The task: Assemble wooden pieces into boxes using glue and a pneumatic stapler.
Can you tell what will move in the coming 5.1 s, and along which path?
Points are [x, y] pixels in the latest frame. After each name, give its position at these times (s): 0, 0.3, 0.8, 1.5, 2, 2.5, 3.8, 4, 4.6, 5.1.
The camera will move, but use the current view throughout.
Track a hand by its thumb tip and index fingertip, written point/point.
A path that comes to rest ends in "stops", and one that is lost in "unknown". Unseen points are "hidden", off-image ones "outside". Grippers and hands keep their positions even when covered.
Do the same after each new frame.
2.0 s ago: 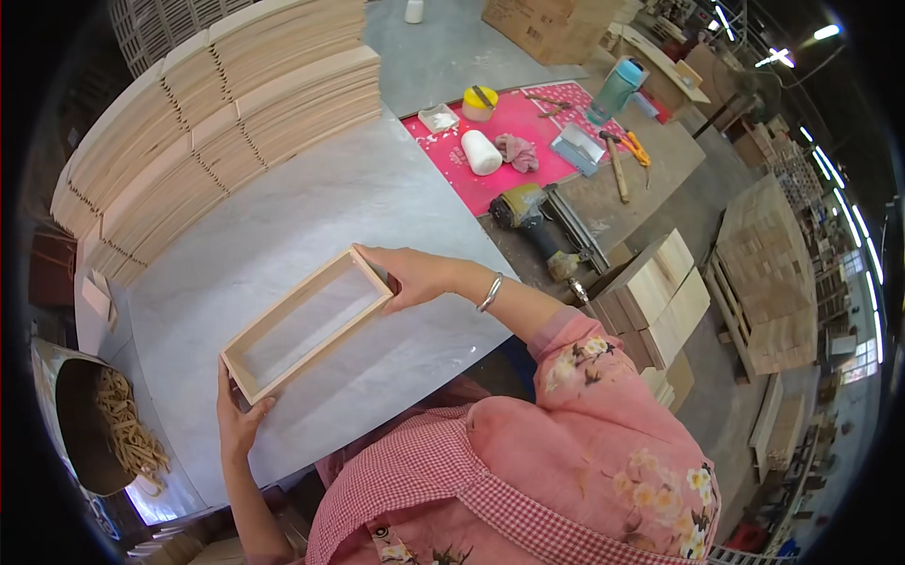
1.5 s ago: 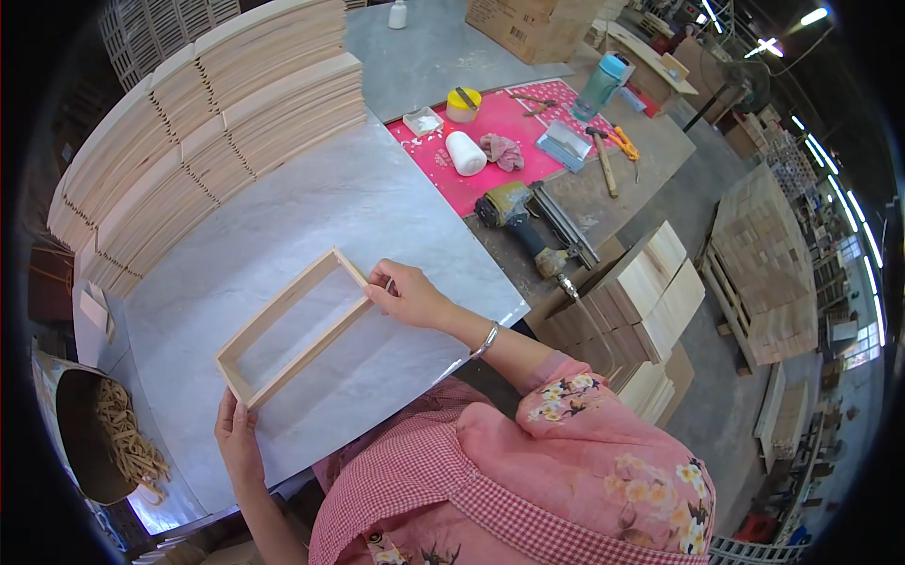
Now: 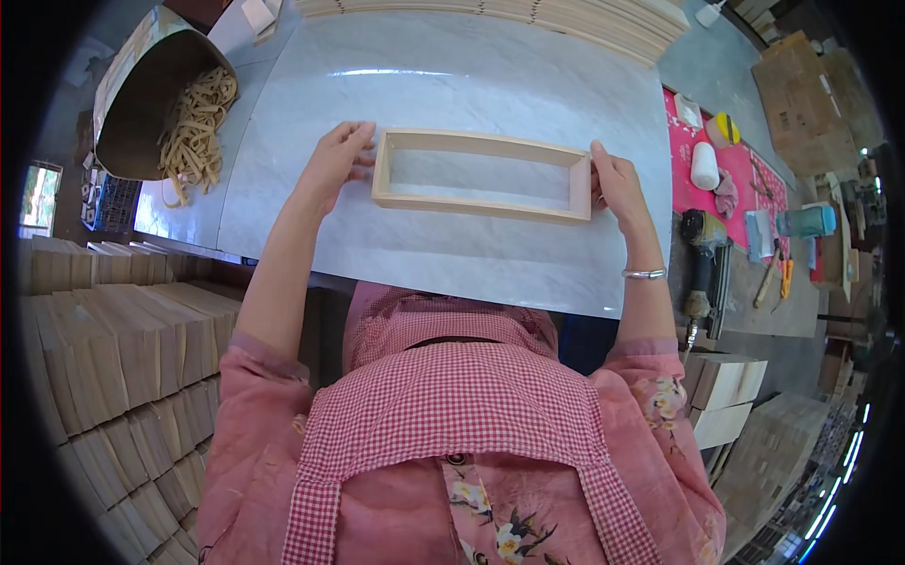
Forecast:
white glue bottle with red nozzle: [704, 164] [704, 164] [704, 164] [704, 164] [704, 164] [706, 155] [456, 187] [454, 171] [473, 152] [548, 172]
left hand: [366, 125]/[376, 142] [378, 129]/[386, 141] [386, 148]/[383, 138] [378, 126]/[386, 141] [326, 158]/[332, 159] [320, 183]/[321, 210] [395, 209]/[383, 186] [394, 210]/[382, 186] unknown
right hand: [594, 144]/[585, 176] [581, 156]/[582, 175] [574, 166]/[578, 181] [585, 148]/[583, 166] [678, 146]/[693, 148] [699, 155]/[715, 165] [460, 204]/[488, 153] [456, 187]/[485, 136] [469, 167]/[504, 124] [541, 184]/[583, 153]

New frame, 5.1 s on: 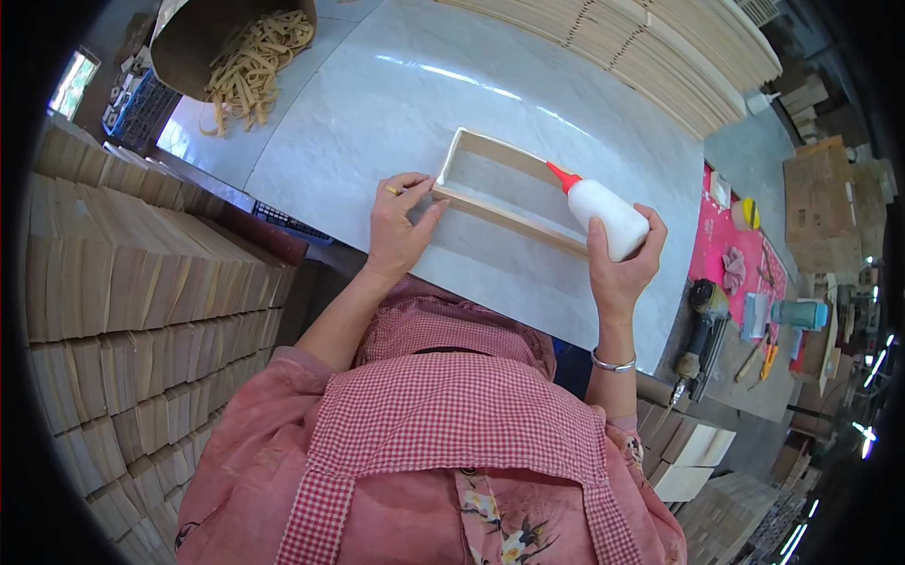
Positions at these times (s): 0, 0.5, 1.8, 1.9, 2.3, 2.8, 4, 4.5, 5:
rectangular wooden box frame: [532, 195] [530, 196] [536, 195] [537, 195] [536, 194] [534, 193] [521, 201] [500, 189] [512, 189]
white glue bottle with red nozzle: [604, 215] [651, 249] [561, 267] [531, 249] [529, 241] [600, 289] [728, 235] [720, 240] [720, 240]
left hand: [440, 208]/[436, 180] [438, 206]/[432, 180] [442, 204]/[438, 181] [442, 204]/[438, 181] [442, 205]/[438, 181] [438, 203]/[434, 180] [413, 204]/[409, 184] [398, 184]/[390, 168] [404, 189]/[399, 165]
right hand: [593, 224]/[637, 206] [642, 255]/[680, 246] [559, 283]/[601, 256] [526, 264]/[571, 234] [520, 255]/[568, 226] [592, 300]/[636, 284] [719, 234]/[729, 251] [743, 353]/[745, 371] [713, 425]/[702, 446]

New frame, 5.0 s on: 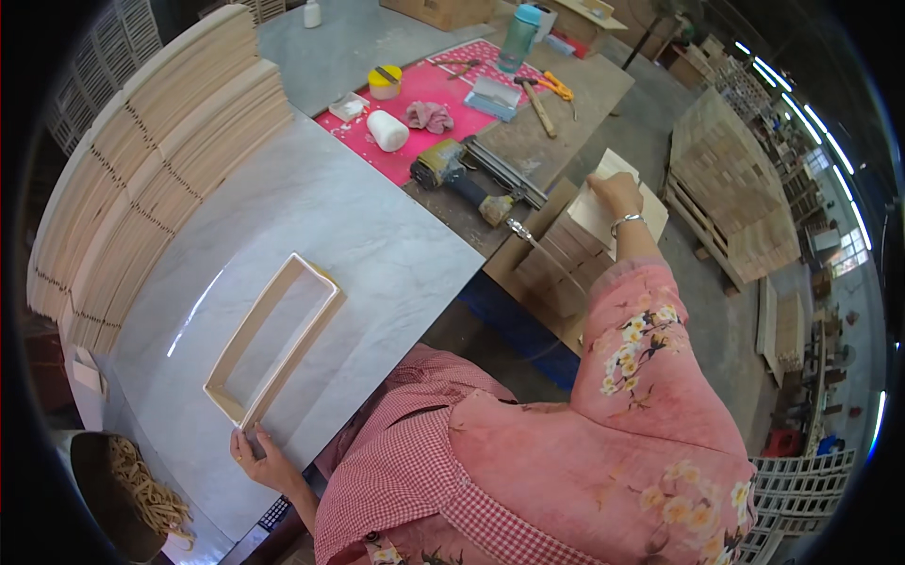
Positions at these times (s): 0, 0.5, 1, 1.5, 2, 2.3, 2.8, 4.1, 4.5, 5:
rectangular wooden box frame: [273, 340] [266, 311] [281, 369] [287, 374] [283, 375] [286, 376] [295, 360] [322, 279] [326, 280] [330, 282]
thin wood-grain panel: [605, 198] [277, 337] [238, 353] [253, 355] [255, 355] [259, 354] [269, 336] stops
left hand: [253, 432]/[235, 427] [231, 421]/[221, 394] [227, 449]/[220, 434] [252, 425]/[241, 421] [249, 427]/[243, 424] [250, 429]/[243, 427] [246, 432]/[240, 430] [329, 324]/[294, 315] stops
right hand: [588, 177]/[610, 191] [347, 341]/[302, 308] [315, 323]/[246, 294] [320, 300]/[261, 281] [321, 307]/[267, 285] [320, 312]/[264, 293] [361, 270]/[355, 265] [336, 276]/[338, 275] [304, 271]/[307, 270] [316, 263]/[318, 266]

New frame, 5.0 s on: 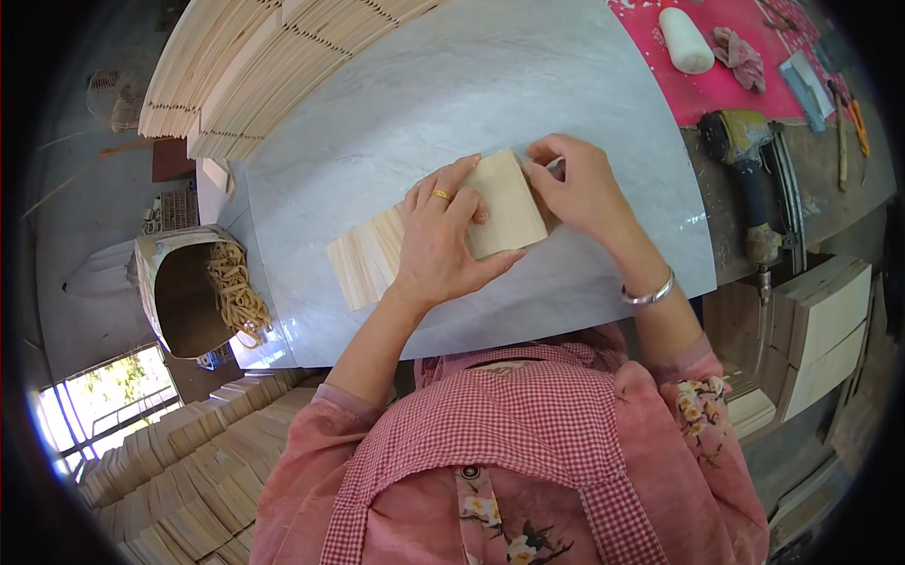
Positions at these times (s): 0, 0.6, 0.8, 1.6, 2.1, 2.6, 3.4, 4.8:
rectangular wooden box frame: [540, 202] [530, 185] [533, 184] hidden hidden hidden hidden hidden
yellow and black pneumatic stapler: [751, 174] [751, 174] [751, 174] [751, 174] [751, 174] [753, 168] [633, 287] [585, 234]
left hand: [513, 248]/[479, 223] [506, 251]/[473, 221] [509, 247]/[475, 218] [518, 241]/[480, 219] [517, 242]/[478, 216] [513, 237]/[479, 215] [529, 224]/[498, 184] [528, 228]/[503, 190]
right hand: [533, 167]/[534, 170] [546, 206]/[556, 223] [550, 211]/[555, 230] [561, 236]/[562, 230] [559, 241]/[557, 228] [739, 199]/[763, 171] [636, 295]/[654, 294] [594, 250]/[616, 255]

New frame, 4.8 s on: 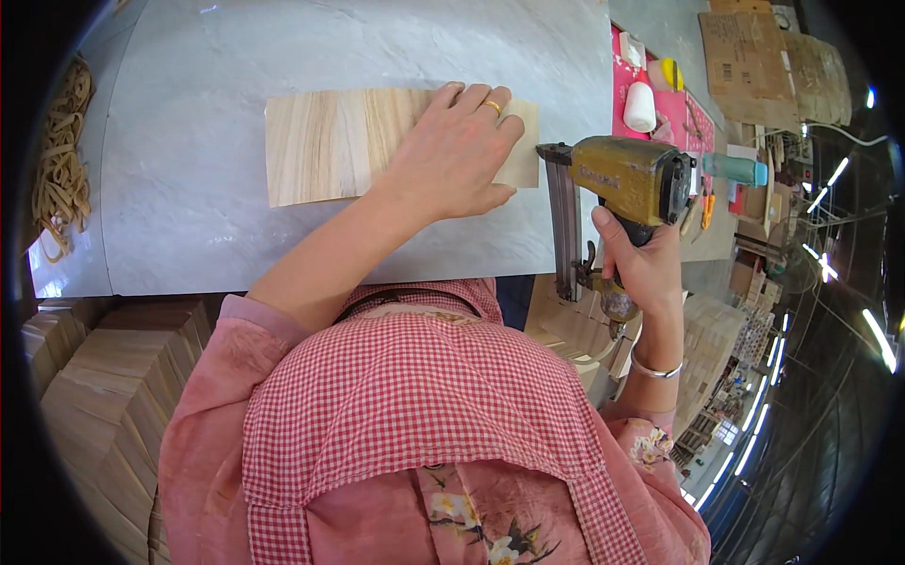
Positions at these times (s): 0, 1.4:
yellow and black pneumatic stapler: [619, 202] [621, 150]
right hand: [599, 213]/[604, 222] [603, 159]/[612, 173]

